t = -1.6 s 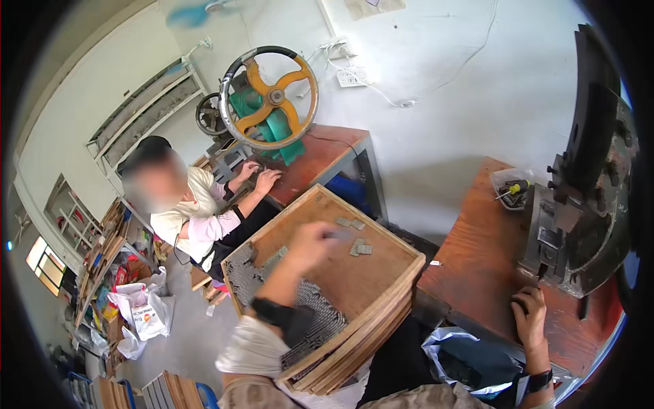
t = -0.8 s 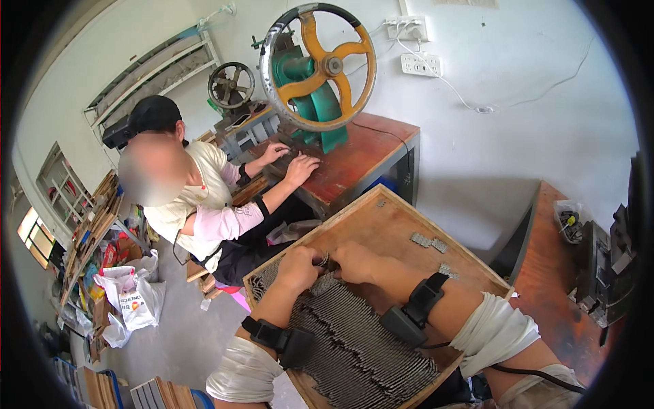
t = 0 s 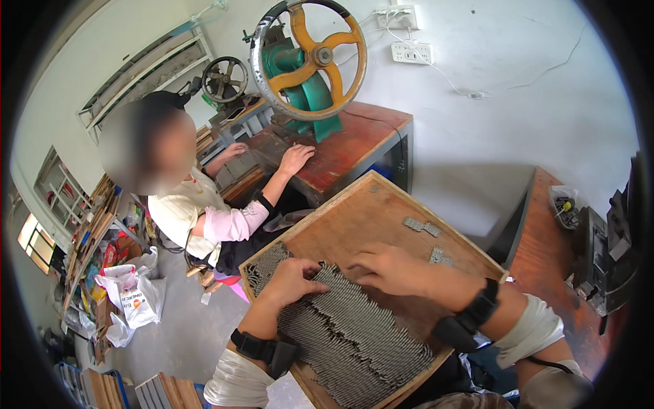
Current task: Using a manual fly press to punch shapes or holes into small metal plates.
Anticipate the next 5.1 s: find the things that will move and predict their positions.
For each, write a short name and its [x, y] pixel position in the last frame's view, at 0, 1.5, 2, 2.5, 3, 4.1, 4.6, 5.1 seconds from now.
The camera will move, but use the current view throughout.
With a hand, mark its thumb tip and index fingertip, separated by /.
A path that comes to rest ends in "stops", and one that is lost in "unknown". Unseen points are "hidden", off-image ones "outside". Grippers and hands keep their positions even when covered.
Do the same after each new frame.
stack of small metal plates: [319, 278] [557, 318] [553, 317] [553, 317] [540, 306] [587, 261] stops
left hand: [327, 289]/[319, 269] [545, 327]/[555, 308] [545, 327]/[563, 298] [542, 329]/[556, 303] [540, 314]/[541, 294] [576, 246]/[586, 234] [579, 251]/[588, 237] [578, 252]/[587, 237]
right hand: [361, 283]/[353, 266] [557, 342]/[572, 317] [545, 331]/[567, 302] [549, 333]/[570, 300] [555, 341]/[574, 313] [592, 271]/[600, 263] [588, 270]/[604, 255] [591, 272]/[602, 253]

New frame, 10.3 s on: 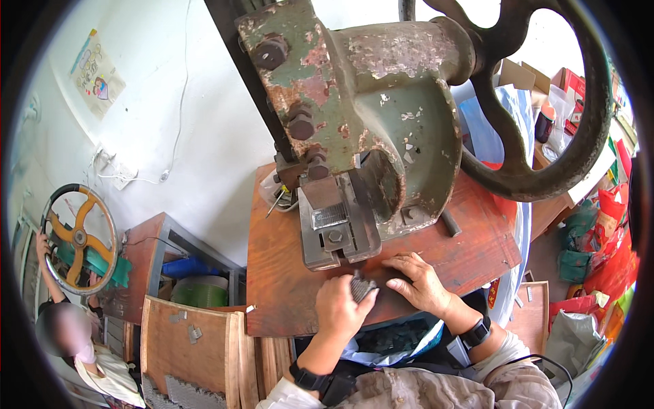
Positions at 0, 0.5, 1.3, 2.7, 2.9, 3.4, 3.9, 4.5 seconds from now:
stack of small metal plates: [362, 288] [369, 348] hidden hidden hidden hidden hidden hidden
stack of small metal plates: hidden hidden [179, 383] [329, 303] [357, 290] [350, 294] [312, 300] [321, 211]
left hand: [370, 293]/[354, 280] [371, 332]/[378, 334] [179, 384]/[172, 377] [321, 320]/[314, 291] [353, 309]/[348, 280] [351, 310]/[340, 281] [319, 308]/[310, 290] [330, 205]/[325, 193]
right hand: [387, 288]/[387, 262] [384, 290]/[381, 275] [409, 277]/[405, 270] [376, 304]/[370, 277] [366, 315]/[363, 263] [362, 308]/[349, 269] [368, 299]/[361, 268] [368, 298]/[359, 280]

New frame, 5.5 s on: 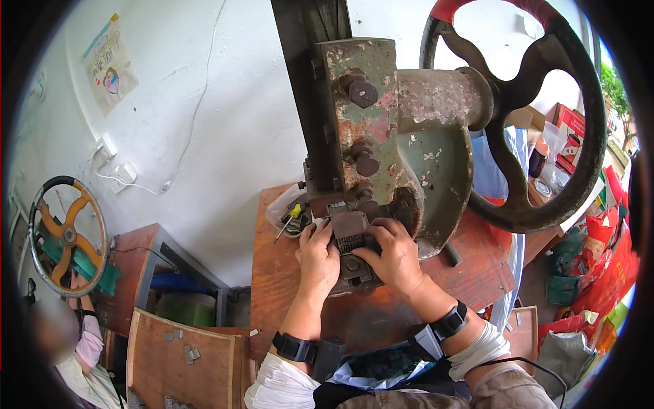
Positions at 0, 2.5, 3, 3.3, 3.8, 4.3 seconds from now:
stack of small metal plates: [352, 243] [288, 307] [350, 313] [351, 311] [369, 372] hidden
left hand: [329, 244]/[332, 220] [295, 315]/[282, 302] [354, 332]/[336, 303] [366, 318]/[339, 301] [363, 355]/[375, 359] [167, 402]/[155, 396]
right hand: [357, 252]/[367, 230] [582, 215]/[585, 187] [373, 328]/[358, 307] [401, 311]/[399, 298] [397, 311]/[396, 303] [412, 305]/[410, 300]

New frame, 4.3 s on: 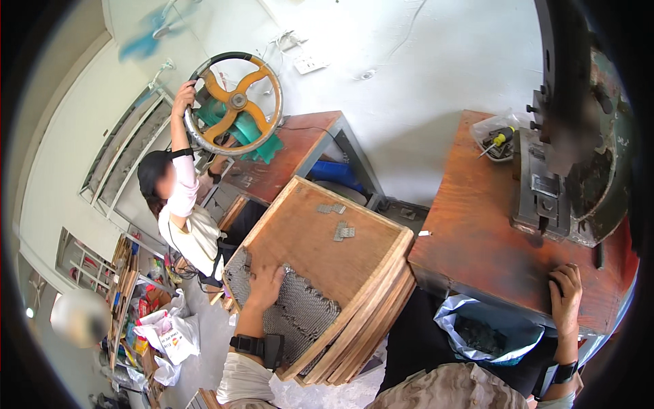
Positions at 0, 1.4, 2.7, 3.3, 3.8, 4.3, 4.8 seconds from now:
stack of small metal plates: [272, 272] [315, 236] [536, 187] [540, 190] stops
left hand: [280, 269]/[270, 259] [324, 246]/[319, 231] [516, 178]/[525, 160] [520, 182]/[532, 160] [524, 180]/[530, 158] [524, 183]/[533, 162] [525, 182]/[534, 162]
right hand: [554, 284]/[556, 277] [543, 284]/[546, 277] [540, 202]/[559, 177] [544, 202]/[557, 190] [537, 194]/[557, 171] [545, 199]/[559, 178] [547, 202]/[554, 184]

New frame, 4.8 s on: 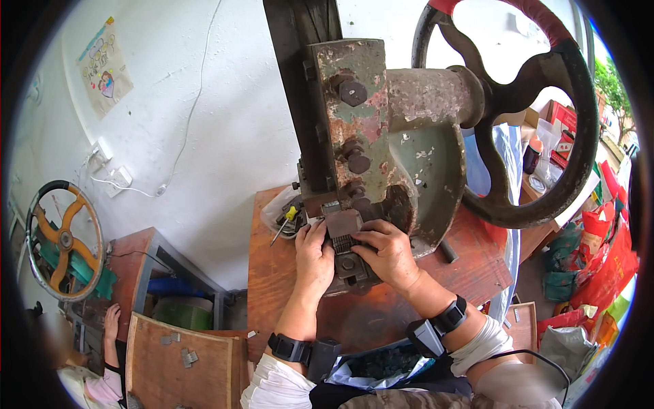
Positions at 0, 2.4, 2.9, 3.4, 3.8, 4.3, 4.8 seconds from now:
stack of small metal plates: [345, 243] [346, 244] [336, 241] [292, 323] [341, 318] [308, 347] hidden
left hand: [326, 244]/[329, 221] [354, 253]/[342, 225] [339, 240]/[321, 231] [302, 336]/[283, 320] [349, 332]/[325, 304] [277, 332]/[318, 335] [356, 368]/[346, 359]

